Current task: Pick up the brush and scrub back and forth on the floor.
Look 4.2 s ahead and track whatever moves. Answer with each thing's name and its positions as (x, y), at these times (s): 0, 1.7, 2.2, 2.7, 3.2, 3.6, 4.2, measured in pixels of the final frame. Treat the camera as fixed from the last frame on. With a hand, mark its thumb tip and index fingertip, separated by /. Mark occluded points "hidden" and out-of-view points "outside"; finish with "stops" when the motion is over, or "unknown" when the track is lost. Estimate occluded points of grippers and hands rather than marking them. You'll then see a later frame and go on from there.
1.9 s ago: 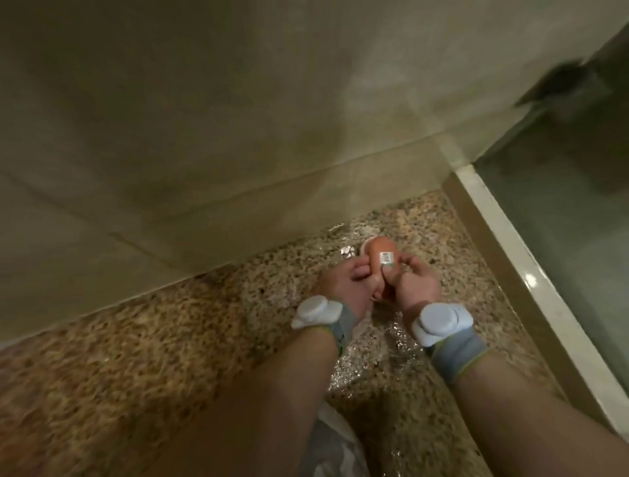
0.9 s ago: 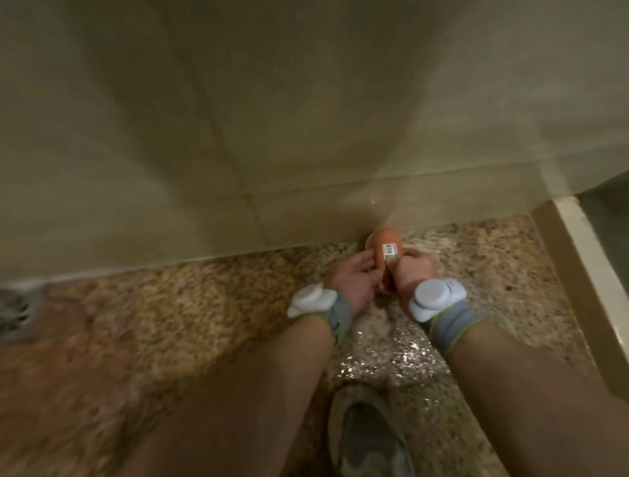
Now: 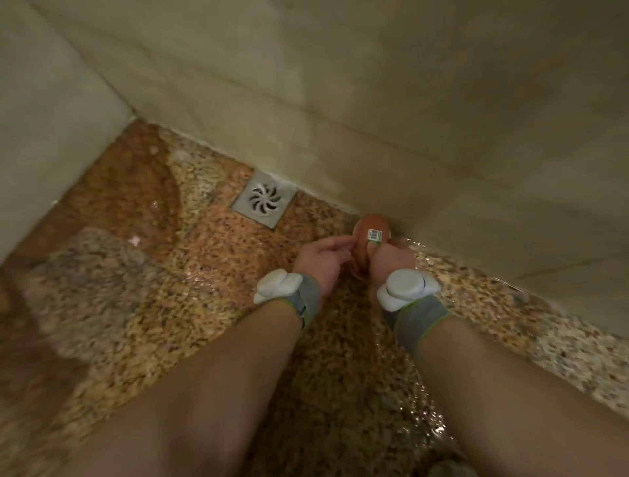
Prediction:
orange scrub brush with barcode sticker: (371, 243) (506, 337) (365, 248) (312, 227) (343, 369) outside hidden
left hand: (347, 255)/(354, 241) (459, 299)/(468, 296) (329, 259)/(334, 254) (295, 261)/(293, 249) (339, 392)/(327, 318) outside unknown
right hand: (377, 244)/(379, 244) (507, 343)/(514, 328) (361, 253)/(362, 253) (316, 236)/(321, 231) (354, 427)/(334, 348) outside unknown

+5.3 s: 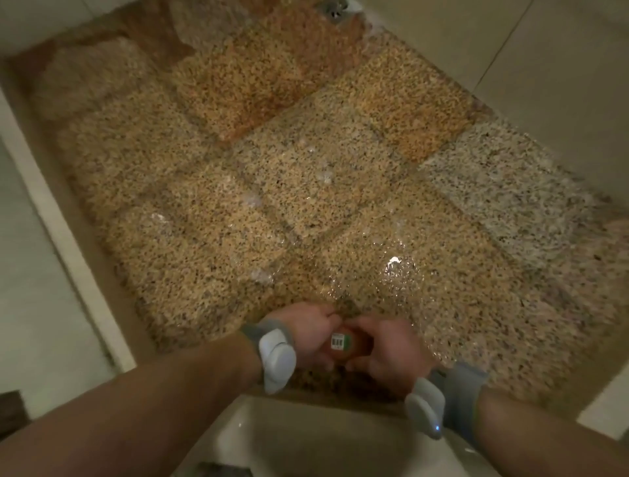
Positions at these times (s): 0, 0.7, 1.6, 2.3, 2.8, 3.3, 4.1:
orange scrub brush with barcode sticker: (346, 343) (343, 311) (351, 271) (276, 340) (271, 229) (355, 345) (367, 231)
left hand: (335, 357)/(339, 320) (337, 325)/(332, 292) (343, 284)/(342, 256) (267, 357)/(277, 322) (260, 240)/(261, 216) (347, 363)/(344, 325) (358, 243)/(357, 215)
right hand: (342, 363)/(337, 326) (331, 336)/(331, 298) (353, 289)/(348, 260) (278, 361)/(277, 327) (259, 245)/(272, 223) (359, 371)/(351, 332) (372, 248)/(369, 220)

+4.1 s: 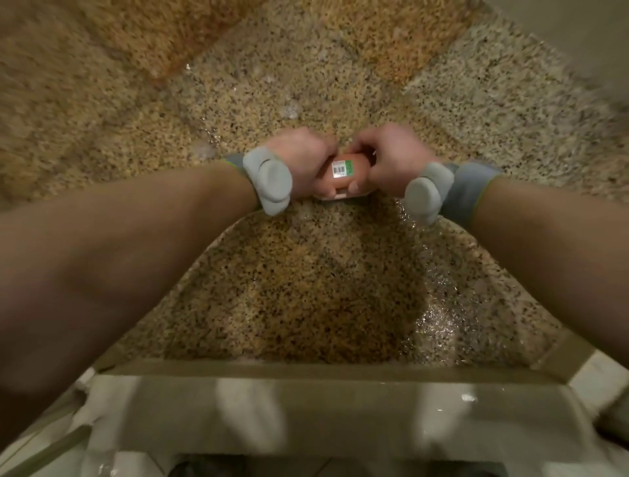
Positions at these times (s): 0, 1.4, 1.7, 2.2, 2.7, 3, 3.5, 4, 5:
orange scrub brush with barcode sticker: (345, 173) (336, 147) (290, 237) (236, 213) (278, 138) (387, 183) (508, 266) (387, 187) (385, 143)
left hand: (335, 189)/(331, 155) (325, 160)/(321, 129) (280, 253)/(282, 225) (220, 222)/(239, 195) (266, 152)/(258, 125) (391, 208)/(368, 188) (493, 281)/(481, 275) (377, 195)/(369, 201) (371, 155)/(368, 156)
right hand: (352, 193)/(346, 160) (345, 162)/(338, 133) (292, 263)/(295, 231) (228, 236)/(241, 206) (284, 153)/(276, 126) (397, 196)/(383, 168) (511, 251)/(512, 240) (398, 165)/(400, 155) (384, 131)/(388, 106)

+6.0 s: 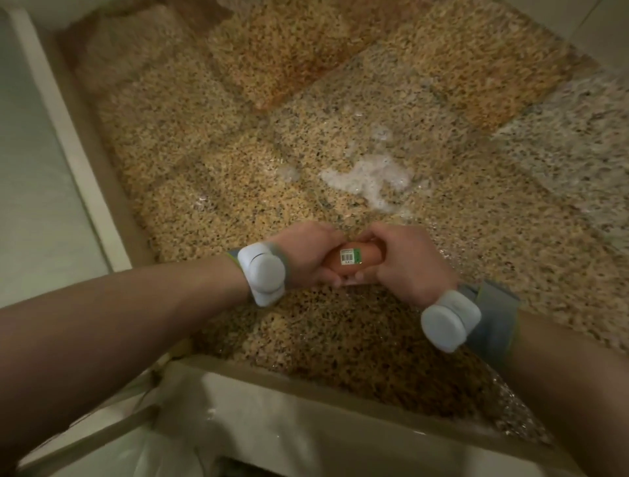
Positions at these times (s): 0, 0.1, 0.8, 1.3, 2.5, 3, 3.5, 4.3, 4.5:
orange scrub brush with barcode sticker: (354, 259) (358, 245) (391, 166) (406, 208) (316, 185) (312, 161) (236, 228) (293, 166) (229, 201)
left hand: (345, 281)/(347, 247) (347, 264)/(350, 230) (378, 184)/(375, 159) (395, 226)/(394, 197) (301, 197)/(310, 176) (298, 154)/(308, 138) (223, 142)/(225, 152) (209, 192)/(218, 207) (182, 212)/(194, 226)
right hand: (350, 282)/(354, 246) (351, 267)/(360, 235) (390, 186)/(398, 154) (406, 229)/(414, 196) (306, 201)/(327, 177) (307, 173)/(326, 155) (232, 240)/(238, 224) (290, 168)/(293, 163) (230, 205)/(229, 198)

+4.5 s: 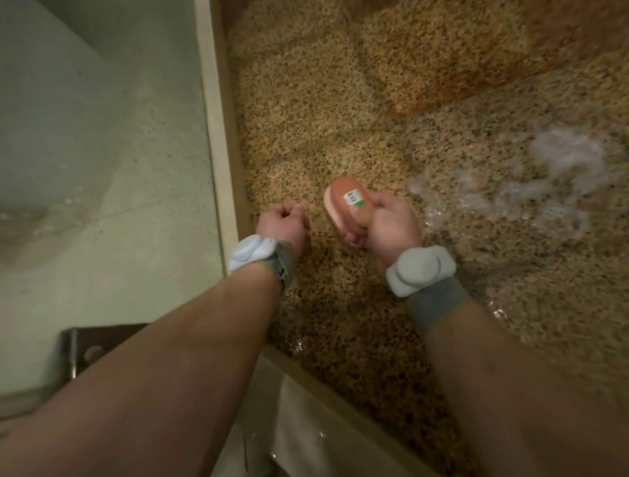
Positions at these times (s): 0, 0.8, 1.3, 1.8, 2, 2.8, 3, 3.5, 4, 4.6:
orange scrub brush with barcode sticker: (351, 207) (501, 174) (491, 293) (502, 172) (524, 206) (585, 181) (579, 171) (453, 235) (516, 166) (586, 216)
left hand: (300, 203)/(306, 220) (396, 171)/(393, 186) (479, 314)/(491, 269) (491, 187)/(503, 161) (505, 218)/(519, 188) (566, 190)/(565, 169) (561, 181)/(561, 156) (437, 242)/(455, 216) (495, 171)/(505, 145) (577, 223)/(569, 192)
right hand: (351, 210)/(353, 204) (507, 176)/(510, 169) (481, 310)/(499, 281) (500, 181)/(514, 164) (516, 217)/(531, 199) (576, 197)/(585, 168) (571, 184)/(575, 160) (450, 244)/(462, 229) (523, 173)/(523, 155) (618, 232)/(589, 205)

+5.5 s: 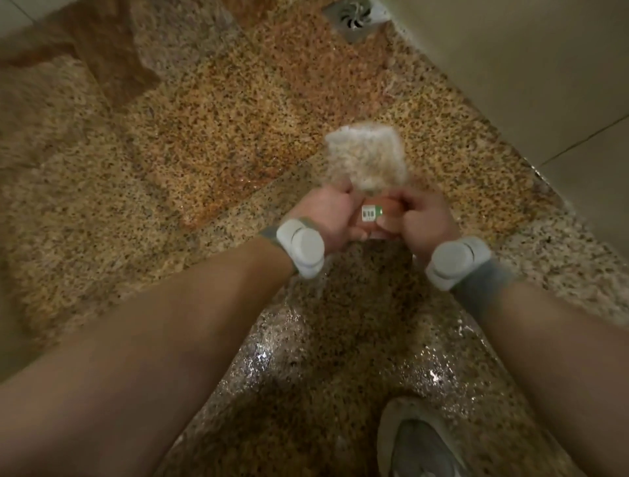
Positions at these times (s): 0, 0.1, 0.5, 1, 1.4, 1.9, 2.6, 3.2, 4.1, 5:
orange scrub brush with barcode sticker: (377, 215) (387, 249) (409, 309) (389, 166) (385, 163) (306, 326) (306, 267) (290, 324) (344, 199) (336, 165)
left hand: (368, 231)/(363, 200) (380, 267)/(375, 230) (403, 328)/(396, 286) (383, 180)/(376, 157) (374, 178)/(368, 153) (294, 343)/(303, 299) (293, 276)/(298, 242) (275, 336)/(281, 298) (329, 206)/(335, 177) (322, 169)/(338, 134)
right hand: (379, 223)/(375, 199) (387, 259)/(382, 234) (410, 315)/(405, 289) (394, 174)/(389, 146) (386, 170)/(385, 147) (306, 336)/(305, 314) (305, 279)/(307, 258) (295, 336)/(291, 314) (342, 202)/(347, 182) (340, 172)/(345, 159)

